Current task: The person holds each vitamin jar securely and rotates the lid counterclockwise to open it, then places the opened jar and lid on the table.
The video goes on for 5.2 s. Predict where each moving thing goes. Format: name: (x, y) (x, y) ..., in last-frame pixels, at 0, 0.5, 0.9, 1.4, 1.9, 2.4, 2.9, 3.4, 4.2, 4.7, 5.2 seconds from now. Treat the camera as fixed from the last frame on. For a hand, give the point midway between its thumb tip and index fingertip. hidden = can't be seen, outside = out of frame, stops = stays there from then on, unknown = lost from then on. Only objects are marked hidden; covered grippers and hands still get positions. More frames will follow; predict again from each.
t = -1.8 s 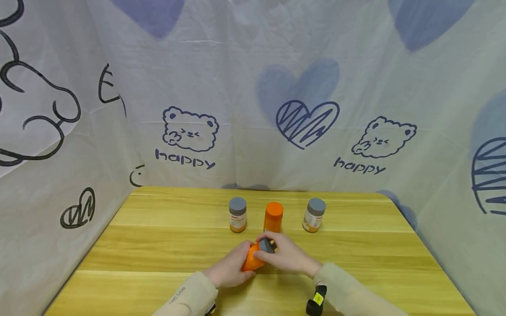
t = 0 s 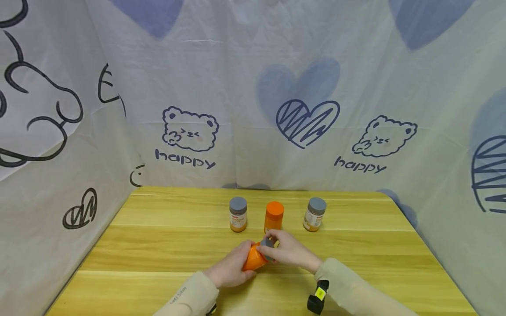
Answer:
orange vitamin jar: (254, 259) (254, 258) (254, 258) (254, 258) (254, 257) (253, 257) (254, 257) (254, 257) (252, 254) (246, 249) (238, 244)
grey and orange lid with white liner: (267, 247) (267, 246) (267, 246) (268, 247) (269, 247) (268, 246) (269, 247) (270, 247) (271, 244) (266, 243) (256, 242)
left hand: (255, 255) (256, 256) (255, 256) (255, 256) (255, 255) (255, 255) (255, 255) (255, 255) (254, 252) (250, 246) (242, 241)

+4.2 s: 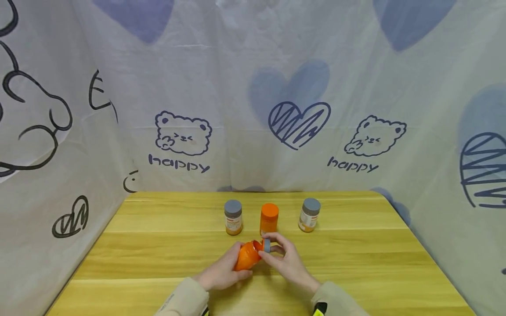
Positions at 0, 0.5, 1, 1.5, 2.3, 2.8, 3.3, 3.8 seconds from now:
orange vitamin jar: (247, 256) (242, 251) (233, 247) (219, 238) (195, 227) (181, 219) (179, 226) (180, 234)
grey and orange lid with white liner: (266, 246) (261, 245) (252, 244) (243, 245) (224, 238) (219, 233) (216, 233) (214, 240)
left hand: (250, 254) (245, 248) (237, 244) (223, 236) (202, 221) (190, 212) (187, 219) (187, 227)
right hand: (258, 239) (254, 238) (245, 238) (236, 238) (221, 228) (218, 227) (214, 226) (212, 235)

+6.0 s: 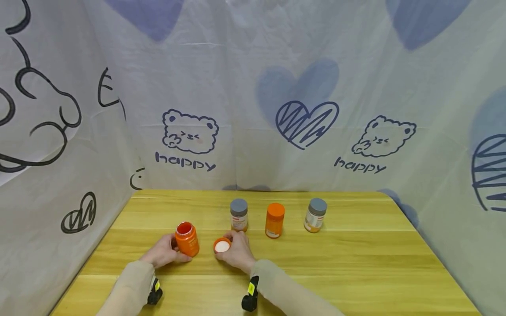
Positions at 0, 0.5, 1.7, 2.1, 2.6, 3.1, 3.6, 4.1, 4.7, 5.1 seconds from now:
grey and orange lid with white liner: (222, 247) (224, 248) (226, 248) (226, 248) (233, 247) stops
left hand: (192, 245) (192, 244) (193, 245) (194, 237) (177, 210) (202, 191) (230, 189) (236, 197) (238, 203) (242, 206)
right hand: (219, 243) (221, 244) (223, 245) (223, 241) (237, 227) (253, 216) (273, 208) (284, 210) (290, 215) (290, 217)

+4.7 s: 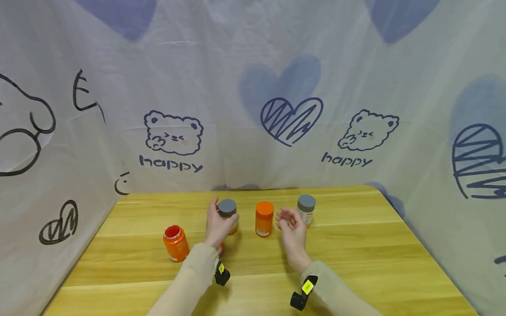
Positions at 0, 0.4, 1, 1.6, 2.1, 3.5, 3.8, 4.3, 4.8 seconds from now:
white-labelled vitamin jar with grey lid: (229, 217) (229, 217) (239, 225) (248, 230) (251, 231) (257, 239) (261, 240) (266, 246) (265, 249)
left hand: (227, 203) (230, 206) (243, 217) (252, 229) (256, 232) (259, 240) (260, 240) (262, 244) (262, 246)
right hand: (279, 212) (278, 215) (278, 218) (279, 219) (280, 221) (281, 219) (279, 215) (270, 221) (264, 229)

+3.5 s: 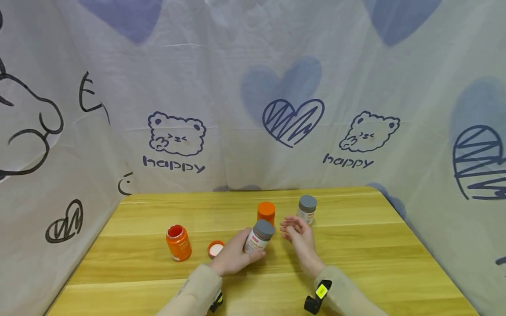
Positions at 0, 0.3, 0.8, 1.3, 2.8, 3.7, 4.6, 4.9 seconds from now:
white-labelled vitamin jar with grey lid: (259, 239) (263, 240) (267, 246) (267, 249) stops
left hand: (261, 240) (262, 240) (264, 244) (263, 246) (264, 256) stops
right hand: (283, 219) (281, 215) (272, 221) (266, 229) (268, 236) stops

